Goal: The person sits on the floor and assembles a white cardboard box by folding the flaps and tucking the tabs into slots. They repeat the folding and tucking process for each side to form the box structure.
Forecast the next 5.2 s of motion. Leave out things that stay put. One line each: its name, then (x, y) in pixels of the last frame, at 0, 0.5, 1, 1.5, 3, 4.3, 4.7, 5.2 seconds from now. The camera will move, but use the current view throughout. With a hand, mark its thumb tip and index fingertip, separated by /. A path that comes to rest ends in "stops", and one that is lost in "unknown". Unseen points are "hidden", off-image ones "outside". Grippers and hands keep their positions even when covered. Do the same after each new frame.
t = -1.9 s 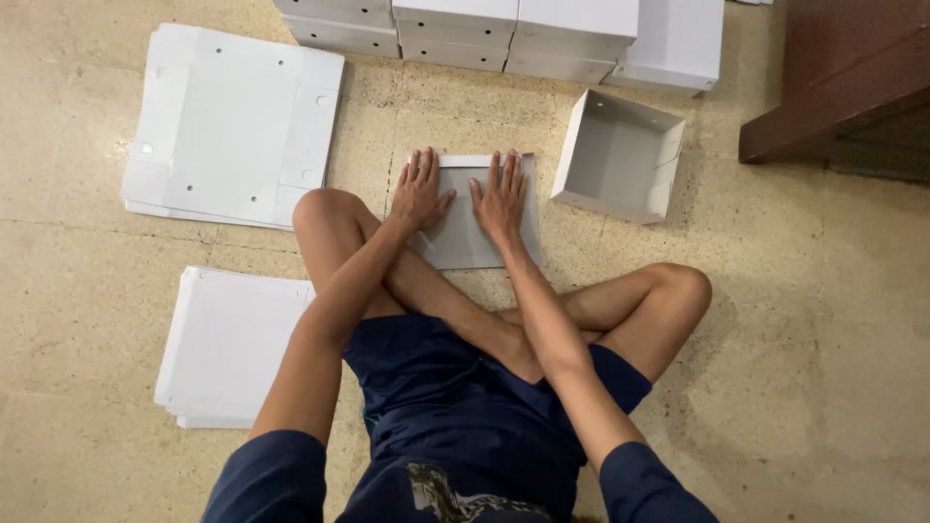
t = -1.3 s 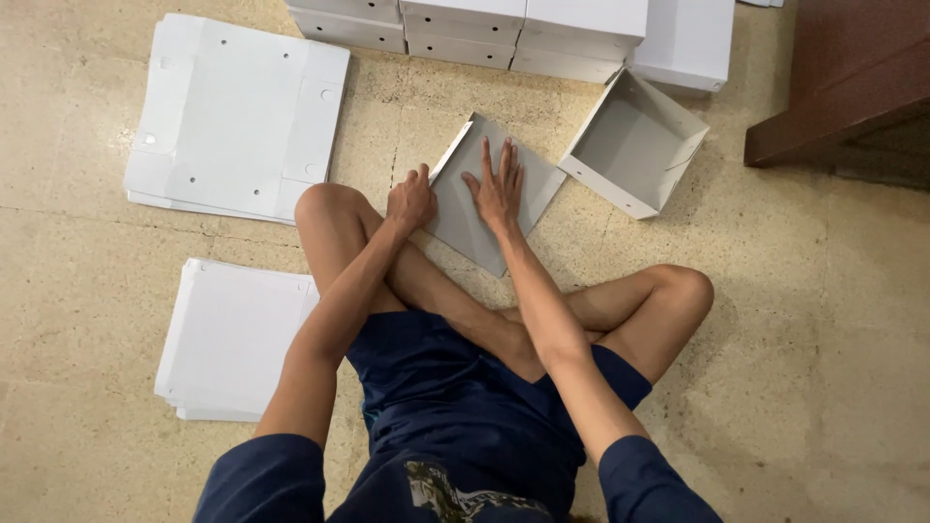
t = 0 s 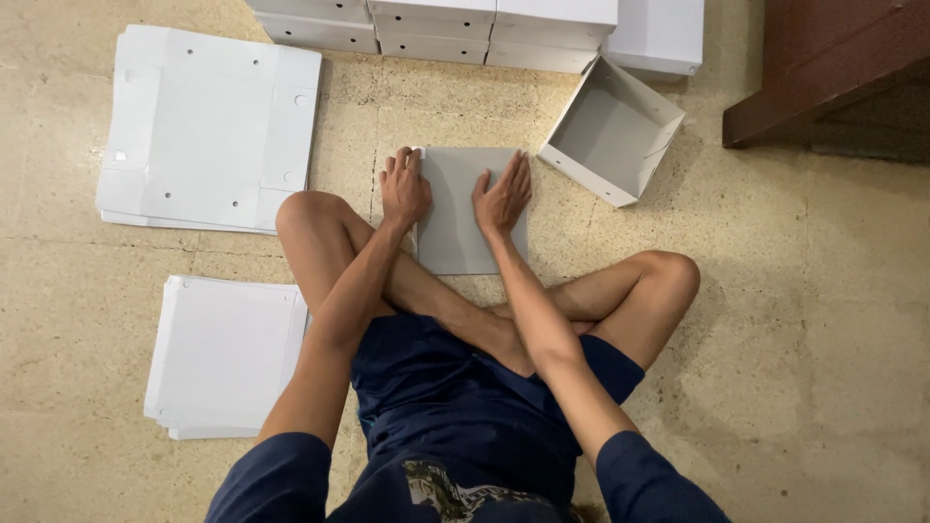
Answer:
left hand: (417, 181)/(416, 151) (419, 180)/(416, 151) (419, 182)/(416, 150) (420, 177)/(418, 153) (442, 192)/(434, 180) (444, 191)/(447, 160) stops
right hand: (486, 172)/(522, 151) (486, 168)/(521, 144) (486, 168)/(505, 141) (487, 169)/(503, 149) (483, 194)/(493, 180) (481, 191)/(513, 163) stops

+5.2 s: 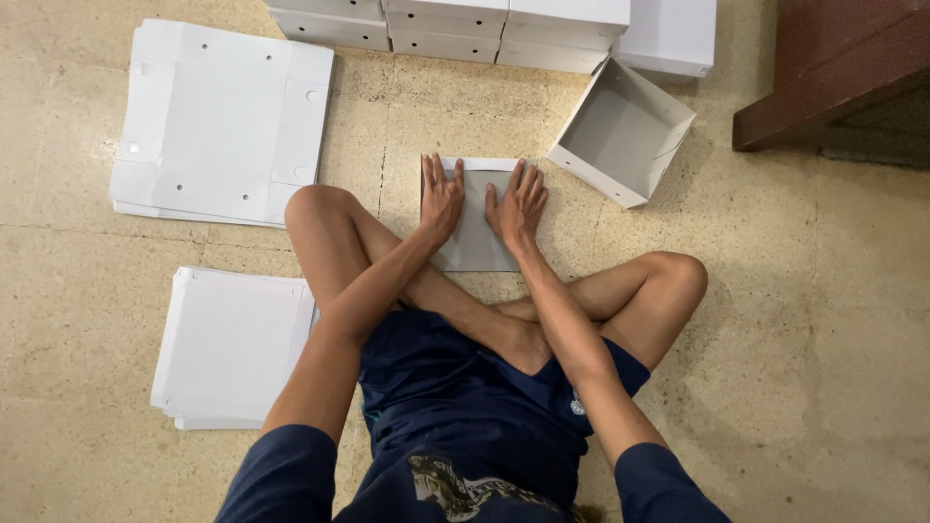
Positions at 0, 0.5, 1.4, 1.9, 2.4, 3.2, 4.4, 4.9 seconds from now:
shallow cardboard box lid, white with grey inside: (474, 214) (473, 213) (495, 198) (493, 218) (487, 217) (486, 224) stops
left hand: (452, 189)/(457, 158) (457, 190)/(469, 161) (441, 199)/(437, 200) (454, 172)/(440, 152) (440, 173)/(449, 153) (445, 185)/(447, 178) (457, 199)/(465, 170) (461, 209)/(472, 177)
right hand: (490, 189)/(524, 162) (489, 188)/(522, 162) (478, 177)/(493, 161) (474, 204)/(484, 181) (519, 192)/(522, 167) (523, 181)/(529, 175) (493, 201)/(513, 171) (481, 207)/(501, 178)

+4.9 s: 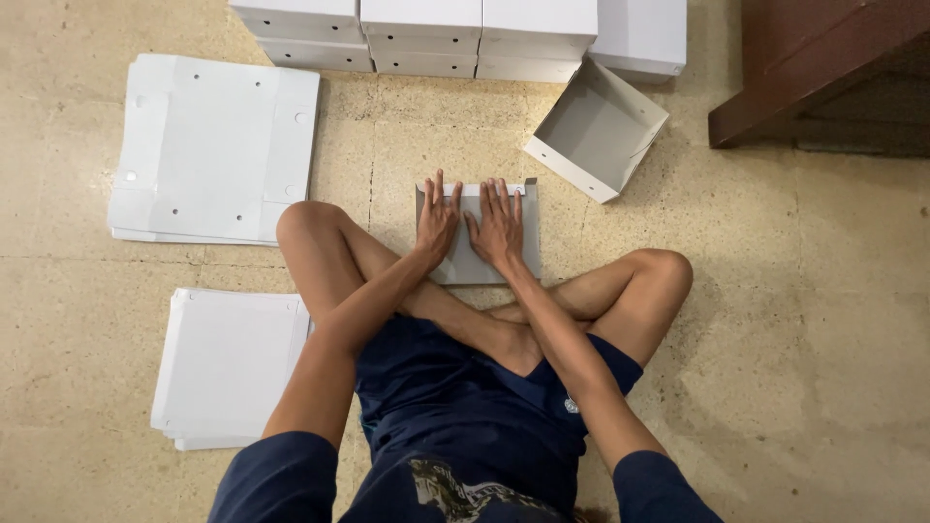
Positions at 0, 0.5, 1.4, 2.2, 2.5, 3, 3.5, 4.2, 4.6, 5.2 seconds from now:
shallow cardboard box lid, white with grey inside: (477, 232) (476, 232) (469, 207) (473, 223) (474, 221) (475, 222) (473, 222) (475, 233) stops
left hand: (449, 217)/(458, 186) (448, 219)/(460, 183) (437, 196)/(432, 179) (438, 196)/(431, 163) (434, 189)/(431, 167) (430, 168)/(430, 164) (428, 167)/(431, 156) (450, 204)/(446, 185) (451, 195)/(451, 171) (430, 176)/(425, 172)
right hand: (468, 214)/(486, 184) (482, 215)/(514, 186) (468, 186)/(500, 158) (461, 207)/(464, 183) (465, 205)/(467, 183) (520, 182)/(524, 169) (519, 174)/(516, 170) (485, 209)/(485, 201) (478, 211)/(483, 180) (525, 190)/(529, 186)

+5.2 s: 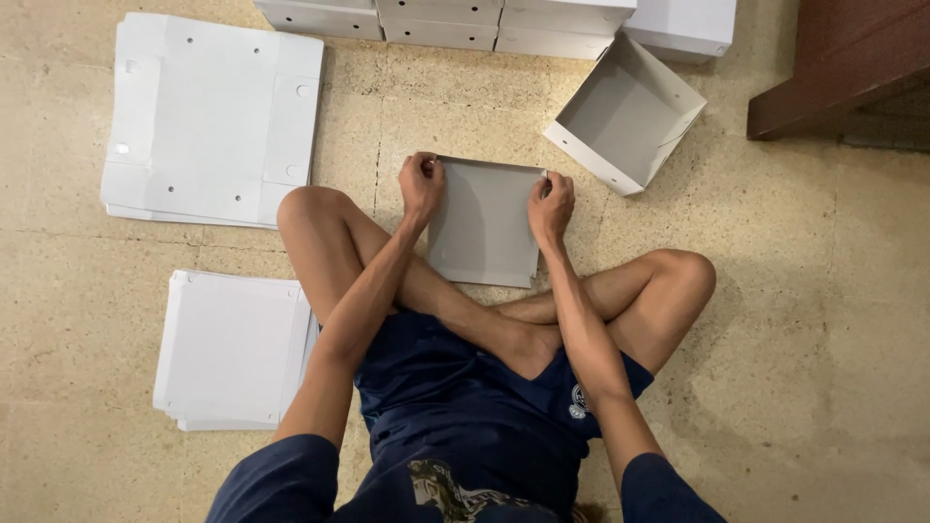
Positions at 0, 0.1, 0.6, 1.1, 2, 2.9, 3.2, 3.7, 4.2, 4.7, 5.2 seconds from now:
left hand: (438, 162)/(434, 157) (437, 156)/(433, 152) (445, 166)/(451, 159) (448, 171)/(451, 156) (437, 170)/(440, 158) (543, 180)/(532, 182) (543, 179)/(534, 181) stops

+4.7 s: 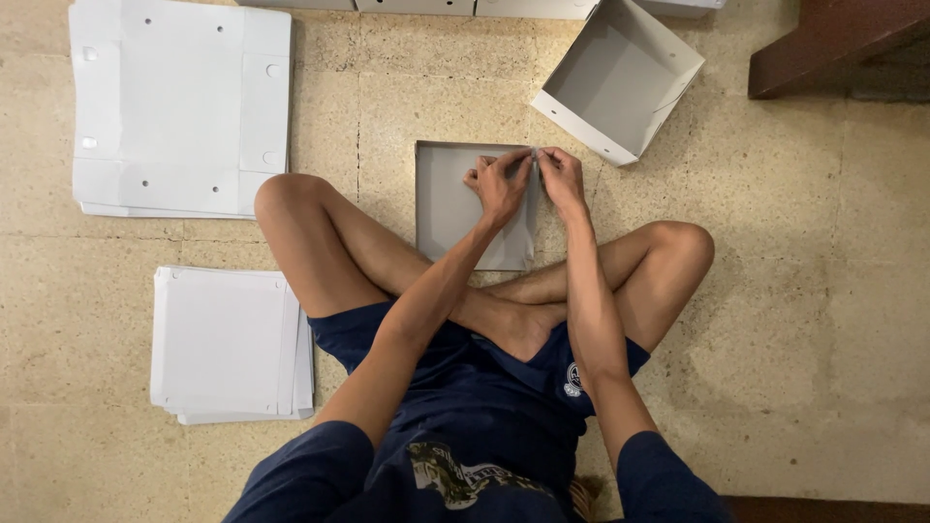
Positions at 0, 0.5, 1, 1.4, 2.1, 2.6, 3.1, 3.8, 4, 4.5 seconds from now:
left hand: (532, 163)/(527, 155) (530, 161)/(528, 154) (525, 164)/(522, 156) (520, 169)/(520, 159) (515, 167)/(517, 159) stops

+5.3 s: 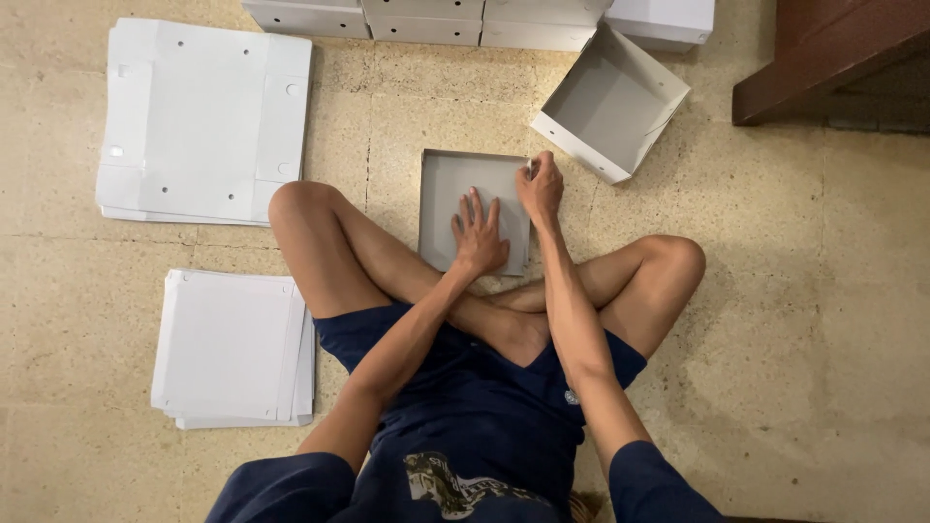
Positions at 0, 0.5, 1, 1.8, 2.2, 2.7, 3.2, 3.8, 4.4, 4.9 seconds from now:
shallow cardboard box lid, white with grey inside: (475, 212) (463, 190) (464, 189) (466, 189) (472, 187) (471, 187) (475, 177) stops
left hand: (505, 245)/(493, 199) (483, 239)/(487, 177) (469, 225)/(471, 187) (481, 228)/(487, 190) (461, 165)/(467, 158) (427, 238)/(405, 235) (423, 228)/(408, 225) (424, 227)/(414, 224) (424, 224)/(410, 223) (425, 219)/(412, 221)
right hand: (525, 166)/(534, 164) (527, 181)/(536, 173) (523, 221)/(539, 218) (538, 227)/(547, 215) (532, 231)/(534, 236) (526, 232)/(526, 240) (524, 226)/(526, 239) stops

